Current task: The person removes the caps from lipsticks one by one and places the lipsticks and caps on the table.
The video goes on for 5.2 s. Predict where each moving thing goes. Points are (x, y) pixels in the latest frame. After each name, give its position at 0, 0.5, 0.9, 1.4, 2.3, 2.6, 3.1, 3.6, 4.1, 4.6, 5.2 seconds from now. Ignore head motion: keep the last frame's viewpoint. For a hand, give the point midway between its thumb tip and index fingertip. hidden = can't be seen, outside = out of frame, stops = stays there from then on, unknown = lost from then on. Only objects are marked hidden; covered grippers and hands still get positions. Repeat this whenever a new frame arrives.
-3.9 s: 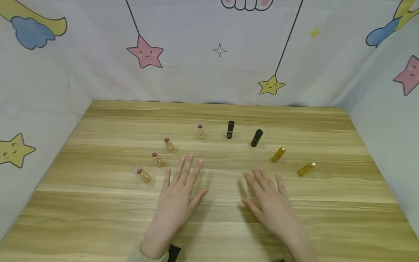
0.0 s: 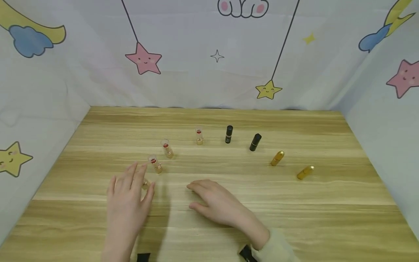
gold lipstick with red tip: (145, 184) (145, 184) (145, 184) (145, 184) (145, 184) (145, 184) (142, 180) (141, 184) (149, 189) stops
clear lipstick cap: (136, 177) (136, 177) (136, 177) (136, 177) (136, 177) (138, 176) (137, 177) (137, 181) (143, 185) stops
left hand: (148, 174) (136, 175) (131, 175) (135, 173) (138, 173) (139, 174) (139, 174) (139, 178) (146, 181) stops
right hand: (186, 194) (174, 194) (168, 194) (160, 193) (147, 185) (146, 182) (144, 183) (144, 188) (150, 191) (151, 193) (150, 196)

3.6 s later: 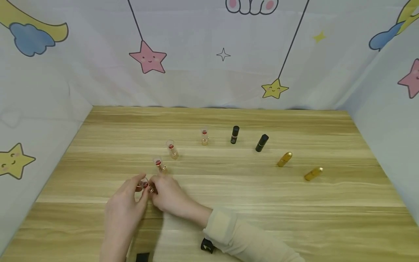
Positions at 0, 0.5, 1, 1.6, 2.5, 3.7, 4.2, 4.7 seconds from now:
gold lipstick with red tip: (149, 188) (158, 192) (160, 193) (159, 194) (161, 194) (161, 195) (156, 192) (157, 188)
clear lipstick cap: (143, 184) (150, 188) (152, 188) (151, 188) (151, 186) (136, 185) (136, 187) (141, 188)
left hand: (144, 180) (152, 184) (154, 184) (153, 186) (152, 184) (137, 178) (137, 182) (144, 185)
right hand: (149, 190) (156, 193) (157, 196) (157, 198) (159, 197) (160, 198) (155, 195) (156, 191)

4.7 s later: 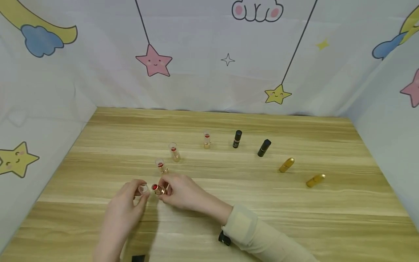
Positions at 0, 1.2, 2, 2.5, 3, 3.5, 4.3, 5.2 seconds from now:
clear lipstick cap: (143, 189) (145, 190) (144, 191) (145, 191) (144, 191) (149, 196) stops
left hand: (146, 186) (148, 189) (147, 189) (147, 189) (147, 188) (142, 186) (139, 170) (158, 162)
right hand: (158, 192) (159, 192) (158, 193) (158, 193) (163, 189) (168, 182) (169, 178) (164, 173)

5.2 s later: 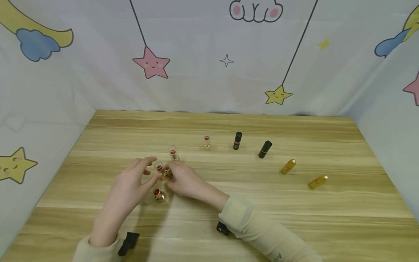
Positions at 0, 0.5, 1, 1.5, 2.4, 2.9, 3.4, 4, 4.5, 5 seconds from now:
gold lipstick with red tip: (163, 172) (164, 172) (164, 172) (164, 173) (168, 174) (170, 175) (171, 175) (172, 176) stops
right hand: (163, 176) (163, 176) (161, 177) (162, 177) (165, 178) (168, 178) (169, 178) (170, 180) stops

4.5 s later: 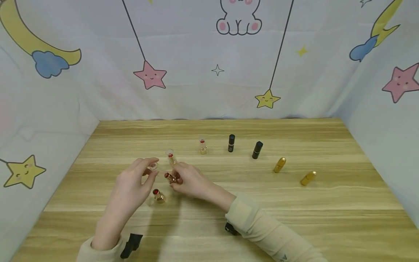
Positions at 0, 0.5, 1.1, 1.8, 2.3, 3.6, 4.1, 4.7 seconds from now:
clear lipstick cap: (153, 167) (150, 168) (150, 174) (152, 177) stops
left hand: (156, 165) (154, 167) (152, 171) (153, 174) (153, 175) (153, 176) (154, 175) (153, 173)

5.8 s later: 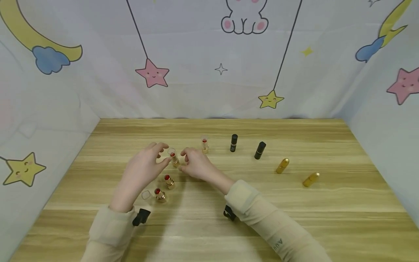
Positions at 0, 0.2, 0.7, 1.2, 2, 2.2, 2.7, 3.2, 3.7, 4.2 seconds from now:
gold lipstick with red tip: (175, 160) (175, 160) (177, 159) (177, 159) (177, 159) (179, 158) (182, 158) (184, 159) stops
left hand: (167, 154) (169, 152) (174, 151) (174, 152) (173, 152) (174, 151) (176, 149) (178, 151) (180, 151) (176, 148)

